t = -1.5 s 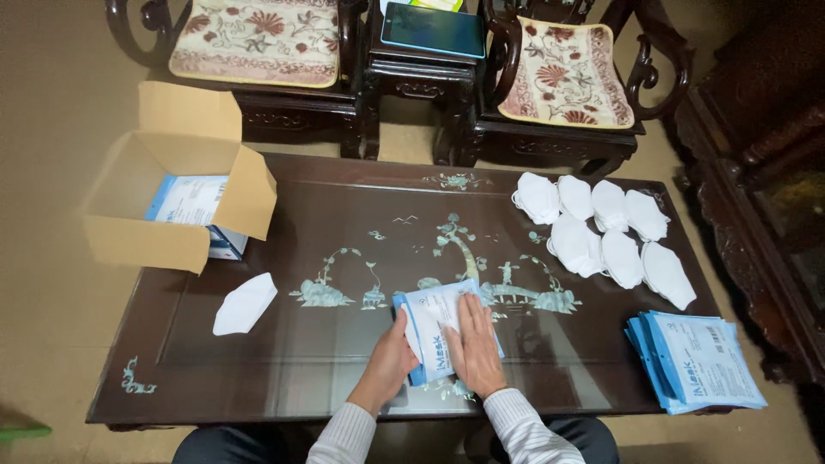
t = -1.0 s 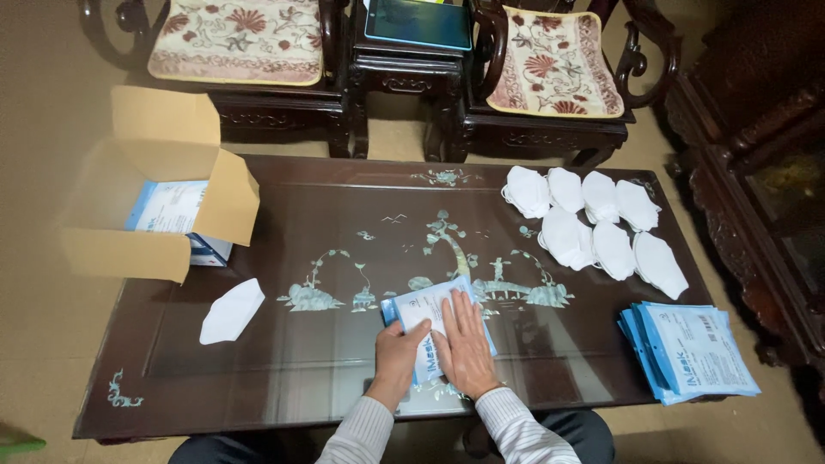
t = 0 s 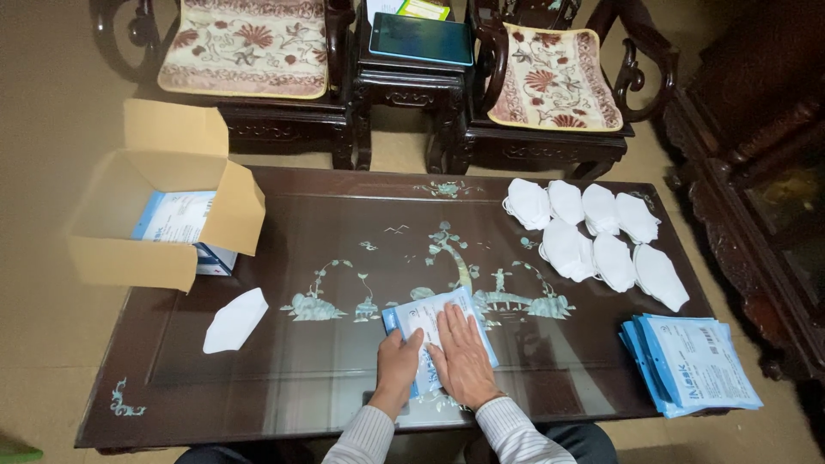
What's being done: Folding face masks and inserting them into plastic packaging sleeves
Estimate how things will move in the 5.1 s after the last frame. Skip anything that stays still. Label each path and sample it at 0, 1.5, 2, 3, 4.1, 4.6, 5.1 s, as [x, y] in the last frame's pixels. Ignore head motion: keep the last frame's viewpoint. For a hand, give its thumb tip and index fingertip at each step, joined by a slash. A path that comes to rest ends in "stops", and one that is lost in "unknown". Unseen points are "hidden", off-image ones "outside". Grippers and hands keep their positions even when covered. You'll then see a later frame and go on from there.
blue and white plastic mask sleeve: [438, 340] [539, 332] [539, 332] [539, 332] [539, 332] [541, 330] [505, 328]
white folded face mask: [236, 321] [236, 319] [381, 331] [406, 320] [413, 338] [411, 339] [427, 348]
left hand: [420, 331]/[421, 335] [234, 339]/[211, 335] [367, 336]/[368, 333] [399, 342]/[400, 337] [393, 325]/[409, 327] [408, 335]/[411, 329] [423, 341]/[429, 337]
right hand: [431, 348]/[440, 312] [525, 335]/[541, 307] [439, 324]/[418, 318] [418, 340]/[415, 339] [434, 336]/[436, 332] [501, 332]/[521, 318] [489, 342]/[494, 334]

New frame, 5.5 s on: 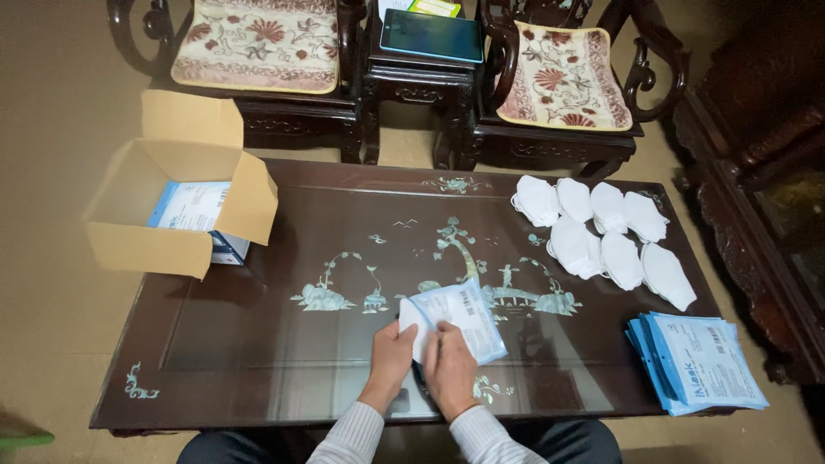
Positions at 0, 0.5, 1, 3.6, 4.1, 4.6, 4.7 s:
blue and white plastic mask sleeve: [456, 325] [442, 331] [447, 330] [190, 202] stops
stack of white face masks: [575, 247] [575, 247] [575, 247] [575, 247] [576, 240] [549, 273] [541, 272]
left hand: [415, 327]/[413, 338] [404, 309]/[433, 312] [445, 323]/[442, 320] [198, 183]/[196, 181] unknown
right hand: [433, 338]/[437, 336] [456, 325]/[467, 292] [452, 329]/[463, 295] [463, 324]/[486, 296] [575, 252]/[582, 245] [555, 268]/[592, 260] [540, 278]/[582, 264]

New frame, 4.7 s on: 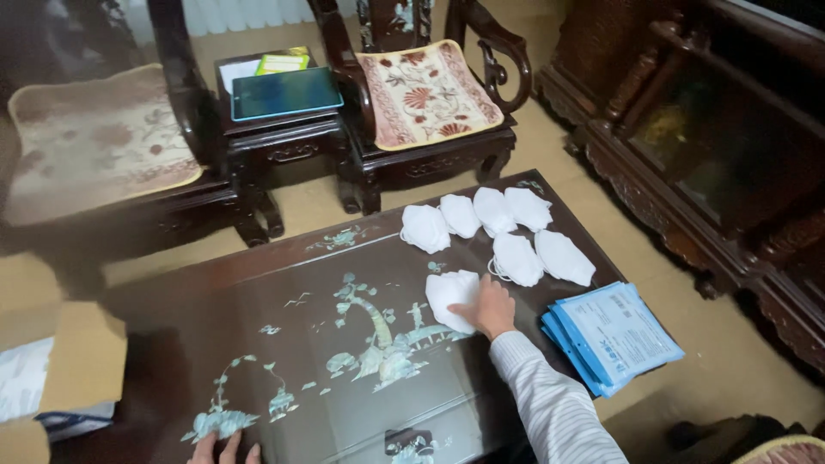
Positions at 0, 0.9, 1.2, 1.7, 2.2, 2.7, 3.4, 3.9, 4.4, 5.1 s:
stack of white face masks: [452, 299] [167, 440] outside outside stops
white folded face mask: hidden hidden hidden [203, 459] [331, 399] [326, 399] [336, 422] [337, 425] [342, 425] [337, 434]
blue and white plastic mask sleeve: [621, 333] [621, 333] [621, 333] [621, 333] [621, 333] [621, 333] [621, 333] [621, 333] [616, 339] [439, 373]
left hand: [256, 446]/[237, 432] [163, 455]/[148, 462] outside outside [330, 422]/[336, 423] [326, 424]/[332, 417] [294, 418]/[325, 402] [327, 422]/[327, 416] [332, 421]/[336, 416] [323, 431]/[331, 418]
right hand: [449, 309]/[485, 278] [390, 393]/[402, 361] [401, 406]/[415, 368] [400, 395]/[408, 367] [342, 415]/[344, 428] [344, 417]/[341, 420] [356, 406]/[360, 395] [549, 357]/[571, 340] [593, 351]/[593, 349] [402, 393]/[414, 377]

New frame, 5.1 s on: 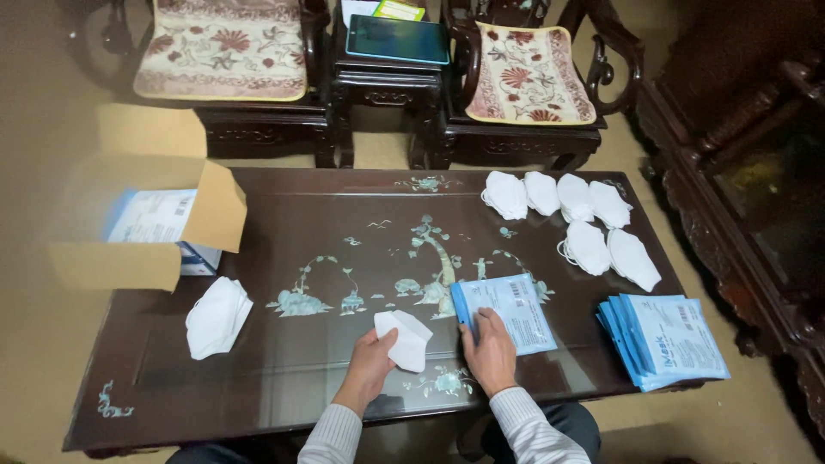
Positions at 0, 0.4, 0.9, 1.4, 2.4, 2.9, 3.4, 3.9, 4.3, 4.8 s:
white folded face mask: [404, 339] [418, 347] [392, 346] hidden hidden hidden hidden hidden hidden hidden
blue and white plastic mask sleeve: [504, 317] [456, 315] [431, 330] [428, 326] [430, 327] [429, 327] [446, 336] [522, 313] stops
left hand: [395, 331]/[399, 325] [411, 336]/[419, 330] [394, 331]/[398, 339] [423, 323]/[422, 318] [413, 328]/[416, 332] [409, 328]/[412, 326] [379, 331]/[371, 318] [315, 319]/[317, 311] [221, 327]/[189, 324] [213, 324]/[215, 315]
right hand: [464, 325]/[475, 316] [435, 352]/[439, 334] [407, 353]/[408, 351] [427, 327]/[434, 296] [423, 332]/[426, 301] [419, 335]/[420, 305] [415, 337]/[423, 310] [501, 313]/[505, 292] [500, 313]/[504, 291] [497, 318]/[515, 290]

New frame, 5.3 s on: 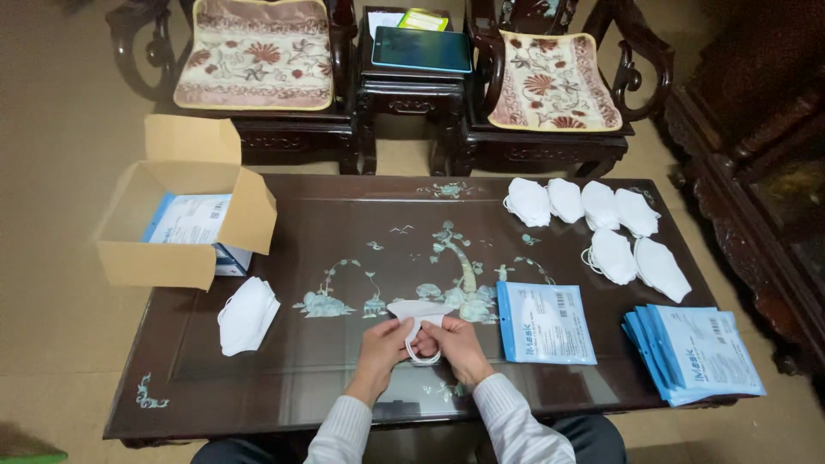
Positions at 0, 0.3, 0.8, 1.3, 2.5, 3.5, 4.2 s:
blue and white plastic mask sleeve: [545, 324] [545, 324] [545, 324] [545, 324] [474, 320] [452, 331] [451, 332]
white folded face mask: [421, 313] [416, 311] [413, 312] [414, 329] [433, 344] hidden hidden
left hand: [412, 321]/[410, 321] [409, 327]/[409, 327] [408, 333]/[409, 329] [393, 317]/[408, 317] [432, 340]/[438, 341] [441, 327]/[443, 329] [434, 331]/[439, 328]
right hand: [422, 324]/[416, 331] [426, 326]/[424, 328] [428, 334]/[427, 332] [429, 328]/[433, 321] [458, 340]/[463, 338] [449, 337]/[457, 305] [446, 339]/[451, 308]

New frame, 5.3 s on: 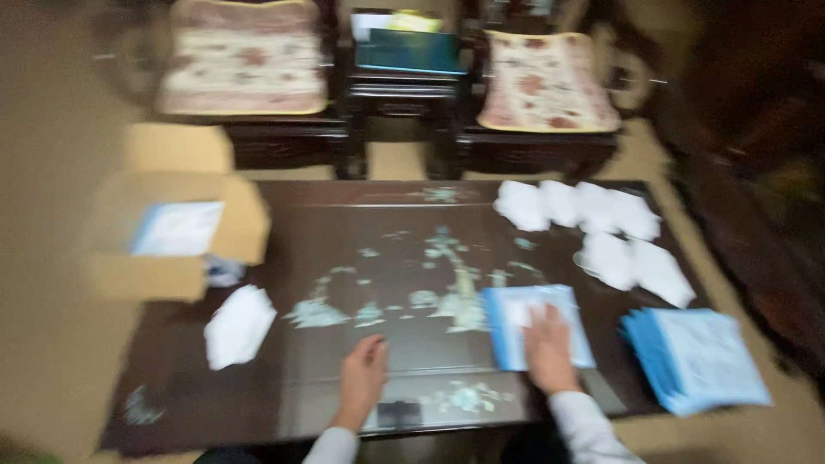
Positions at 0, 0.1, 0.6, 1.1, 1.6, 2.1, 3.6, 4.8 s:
blue and white plastic mask sleeve: [536, 327] [540, 327] [537, 328] [537, 328] [537, 328] [537, 328] [537, 328] [453, 343]
white folded face mask: hidden hidden hidden hidden [279, 314] [408, 323] [403, 340] [412, 352]
left hand: [383, 346]/[386, 339] [383, 346]/[386, 338] [235, 347]/[207, 344] [234, 347]/[211, 348] [269, 333]/[270, 327] [405, 338]/[408, 336] [400, 335]/[405, 333] [415, 349]/[414, 354]
right hand: [525, 333]/[531, 308] [529, 332]/[535, 309] [525, 329]/[533, 306] [525, 327]/[533, 306] [520, 331]/[539, 309] [416, 335]/[414, 338] [482, 320]/[492, 304] [429, 360]/[433, 358]

